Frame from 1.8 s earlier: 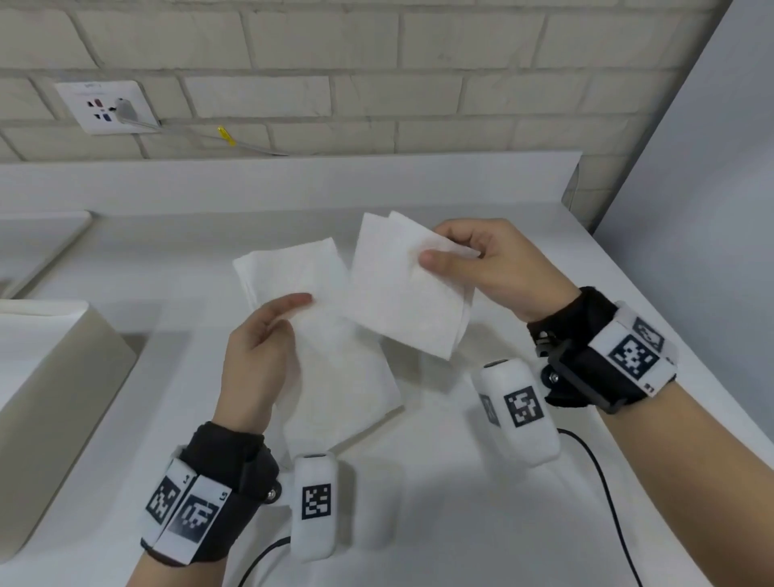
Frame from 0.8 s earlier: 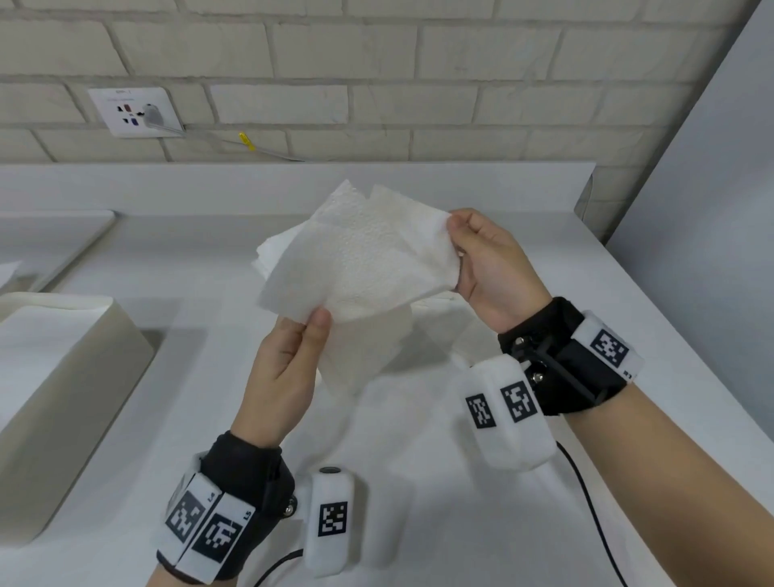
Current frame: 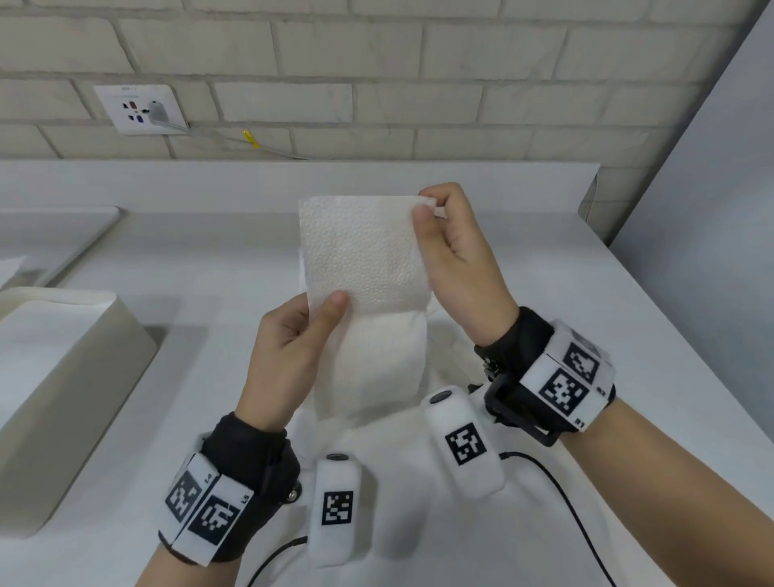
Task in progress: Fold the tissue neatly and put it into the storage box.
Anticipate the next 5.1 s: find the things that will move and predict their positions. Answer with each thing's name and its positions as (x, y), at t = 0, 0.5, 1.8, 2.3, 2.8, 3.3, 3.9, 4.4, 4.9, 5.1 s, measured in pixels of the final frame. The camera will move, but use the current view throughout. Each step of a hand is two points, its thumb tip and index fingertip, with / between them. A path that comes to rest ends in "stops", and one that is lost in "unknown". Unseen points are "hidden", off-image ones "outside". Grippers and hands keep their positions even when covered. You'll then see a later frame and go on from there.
stack of white tissues: (366, 317) (352, 308) (351, 315) (326, 286) (315, 270) (312, 316) (315, 341) (309, 346) (297, 319) (241, 344)
white tissue: (366, 303) (352, 302) (348, 316) (318, 287) (304, 272) (296, 321) (303, 345) (294, 350) (259, 325) (171, 354)
left hand: (344, 292)/(345, 326) (322, 286)/(345, 299) (319, 327)/(321, 281) (306, 314)/(296, 291) (295, 306)/(283, 285) (266, 294)/(248, 275) (272, 351)/(267, 323) (271, 348)/(267, 326) (269, 362)/(246, 278) (182, 388)/(159, 259)
right hand: (409, 203)/(410, 214) (380, 267)/(394, 276) (367, 283)/(371, 277) (340, 298)/(342, 294) (332, 298)/(343, 287) (330, 306)/(321, 290) (354, 315)/(338, 303) (331, 321)/(328, 316) (298, 282)/(305, 250) (255, 266)/(246, 212)

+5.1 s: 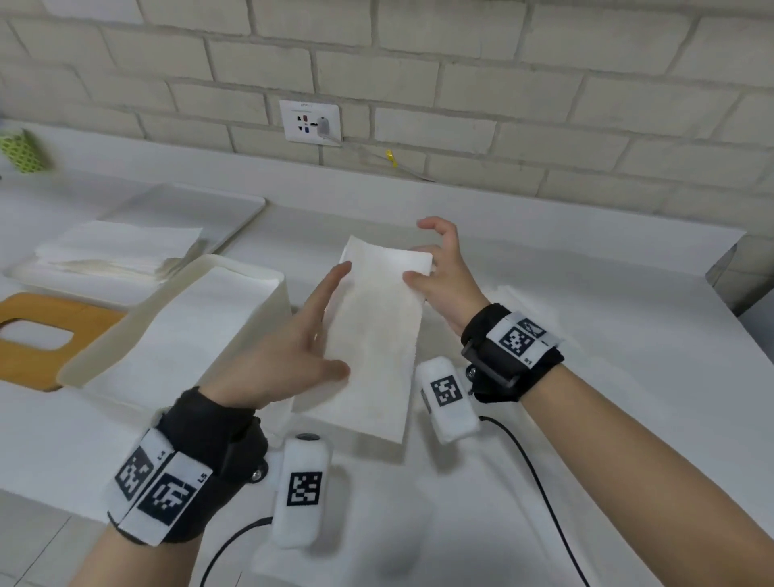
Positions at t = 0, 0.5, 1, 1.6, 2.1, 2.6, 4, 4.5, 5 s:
stack of white tissues: (369, 339) (175, 315) (180, 330) (172, 323) (277, 306) stops
white tissue: (369, 339) (180, 315) (186, 331) (178, 323) (181, 330) hidden hidden hidden hidden
white tissue: (521, 313) (521, 313) (521, 313) (521, 313) (521, 313) (455, 340) (471, 337) (465, 352) (464, 352)
white tissue: (614, 394) (614, 394) (614, 394) (614, 394) (614, 394) (614, 394) (614, 394) (614, 394) (592, 389)
left hand: (353, 368)/(359, 259) (119, 355)/(145, 322) (136, 378)/(160, 340) (195, 366)/(219, 340) (397, 346)/(399, 333) (456, 348)/(458, 321) (486, 320)/(490, 323) (474, 313)/(490, 332) (468, 334)/(486, 339)
right hand: (406, 275)/(413, 228) (262, 255)/(235, 252) (261, 285)/(252, 285) (239, 303)/(227, 308) (462, 369)/(463, 338) (487, 324)/(479, 326) (522, 300)/(517, 299) (568, 341)/(575, 326) (581, 386)/(598, 372)

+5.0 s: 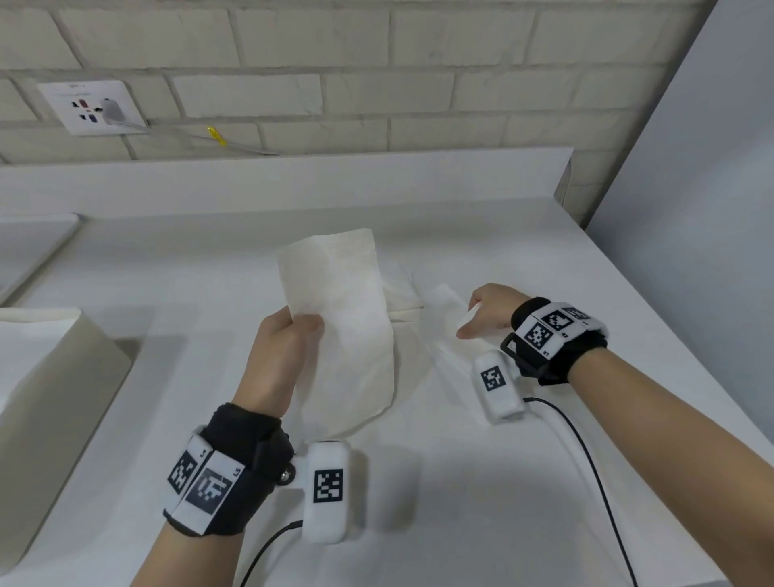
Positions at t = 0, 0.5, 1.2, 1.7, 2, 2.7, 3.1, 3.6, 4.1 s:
white tissue: (342, 333) (347, 348) (344, 379) (342, 382) (320, 342) (321, 335) (334, 338) (364, 343) (359, 334)
white tissue: (466, 333) (455, 299) (351, 305) (342, 301) (350, 307) (359, 339) (354, 331) (362, 342) (360, 334)
left hand: (319, 319)/(337, 319) (314, 328)/(334, 258) (314, 286)/(336, 297) (307, 286)/(329, 297) (329, 310)/(315, 274) (346, 313)/(360, 287) (335, 302)/(354, 326) (349, 337)/(354, 325) (331, 278)/(333, 311)
right hand: (458, 332)/(472, 313) (449, 254)/(448, 252) (387, 246)/(373, 244) (364, 265)/(362, 249) (375, 281)/(346, 277) (353, 266)/(360, 273) (362, 254)/(368, 271) (365, 256)/(368, 260) (388, 240)/(398, 240)

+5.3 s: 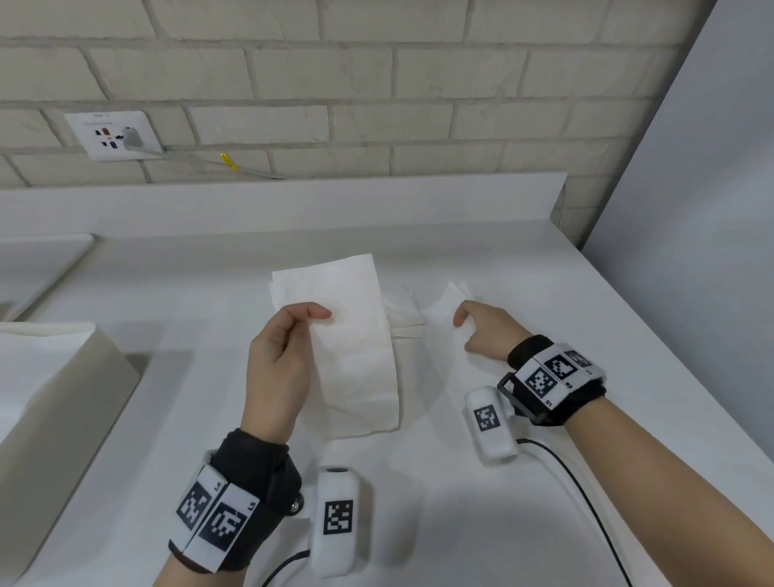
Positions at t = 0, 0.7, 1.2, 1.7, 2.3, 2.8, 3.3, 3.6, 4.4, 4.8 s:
white tissue: (345, 347) (344, 353) (336, 349) (318, 337) (279, 336) (297, 360) (299, 356) (298, 333) (302, 361) (301, 344)
white tissue: (457, 333) (378, 279) (351, 337) (318, 337) (279, 336) (297, 360) (298, 356) (298, 333) (303, 373) hidden
white tissue: (403, 312) hidden hidden hidden (365, 316) (370, 314) (381, 278) (352, 326) (336, 303) (296, 326)
left hand: (297, 329)/(329, 320) (310, 299)/(333, 295) (263, 277)/(324, 288) (296, 280)/(314, 327) (260, 323)/(252, 305) (255, 328)/(273, 335) (249, 330)/(275, 303) (309, 291)/(308, 277) (299, 317)/(301, 303) (270, 298)/(273, 340)
right hand: (473, 342)/(455, 326) (384, 298)/(380, 239) (358, 329)/(349, 268) (352, 312)/(358, 314) (372, 329)/(385, 288) (386, 298)/(376, 304) (397, 255)/(385, 249) (354, 269)/(349, 271) (342, 251)/(337, 246) (305, 251)/(319, 249)

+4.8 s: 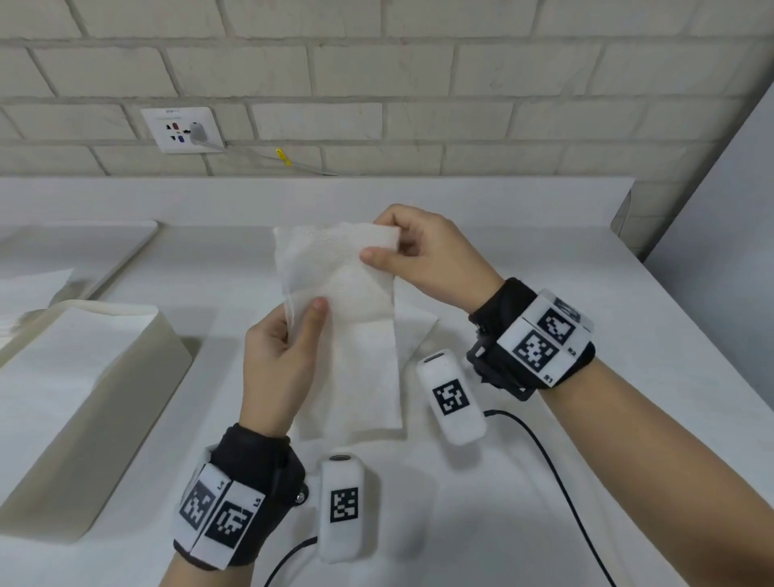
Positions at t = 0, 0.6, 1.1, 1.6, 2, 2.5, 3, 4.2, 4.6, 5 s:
white tissue: (347, 345) (319, 345) (321, 354) (352, 369) (349, 354) (344, 321) (359, 331) (368, 280) (378, 285) (375, 286)
white tissue: (345, 327) (306, 331) (321, 354) (352, 375) (349, 359) hidden hidden hidden hidden hidden
white tissue: (414, 329) (392, 325) (389, 268) (361, 286) (382, 299) (381, 326) (364, 328) (368, 279) (377, 285) (374, 286)
left hand: (320, 296)/(320, 338) (275, 310)/(289, 327) (288, 328)/(290, 299) (305, 296)/(332, 341) (323, 319)/(327, 327) (325, 290)/(361, 286) (344, 307)/(353, 283) (361, 329)/(351, 292) (359, 307)/(349, 277) (358, 309)/(349, 281)
right hand: (358, 252)/(372, 250) (401, 347)/(415, 323) (416, 275)/(415, 241) (391, 284)/(388, 269) (404, 290)/(401, 277) (402, 272)/(404, 276) (367, 323)/(400, 274) (395, 300)/(399, 289) stops

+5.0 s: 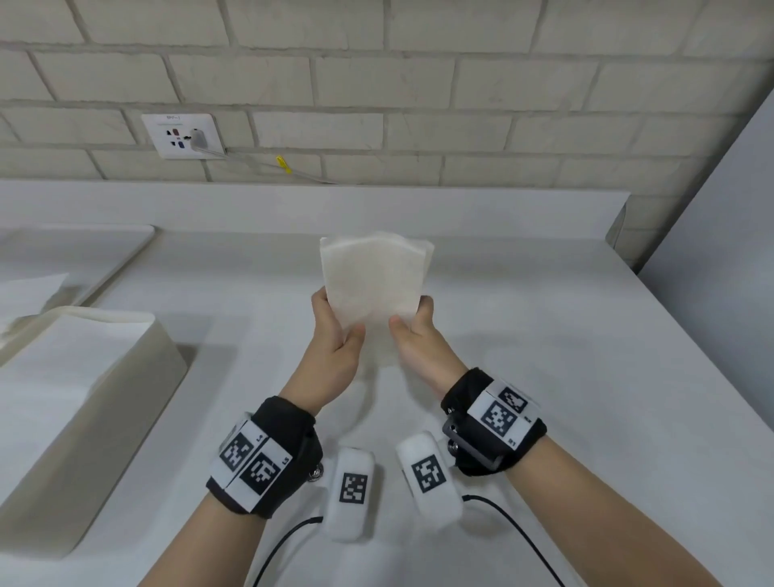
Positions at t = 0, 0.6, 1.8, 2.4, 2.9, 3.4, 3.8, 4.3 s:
cream storage box: (80, 418) (80, 418) (80, 418) (80, 418) (80, 418) (80, 418) (46, 429) (170, 381)
white tissue: (375, 297) (373, 292) (358, 346) (315, 335) (40, 358) (45, 412) (33, 411) (160, 365)
white tissue: (375, 297) (373, 292) (358, 346) (315, 335) (40, 358) (45, 412) (33, 411) (160, 365)
left hand: (357, 320)/(349, 292) (349, 318)/(341, 292) (332, 353)/(342, 332) (252, 318)/(251, 322) outside outside (57, 444)/(82, 422) (112, 443)/(148, 410)
right hand: (394, 309)/(398, 298) (390, 308)/(402, 295) (407, 326)/(388, 320) (372, 321)/(375, 307) (139, 267)/(97, 274) (87, 335)/(84, 344) (80, 373)/(49, 368) (166, 451)/(201, 339)

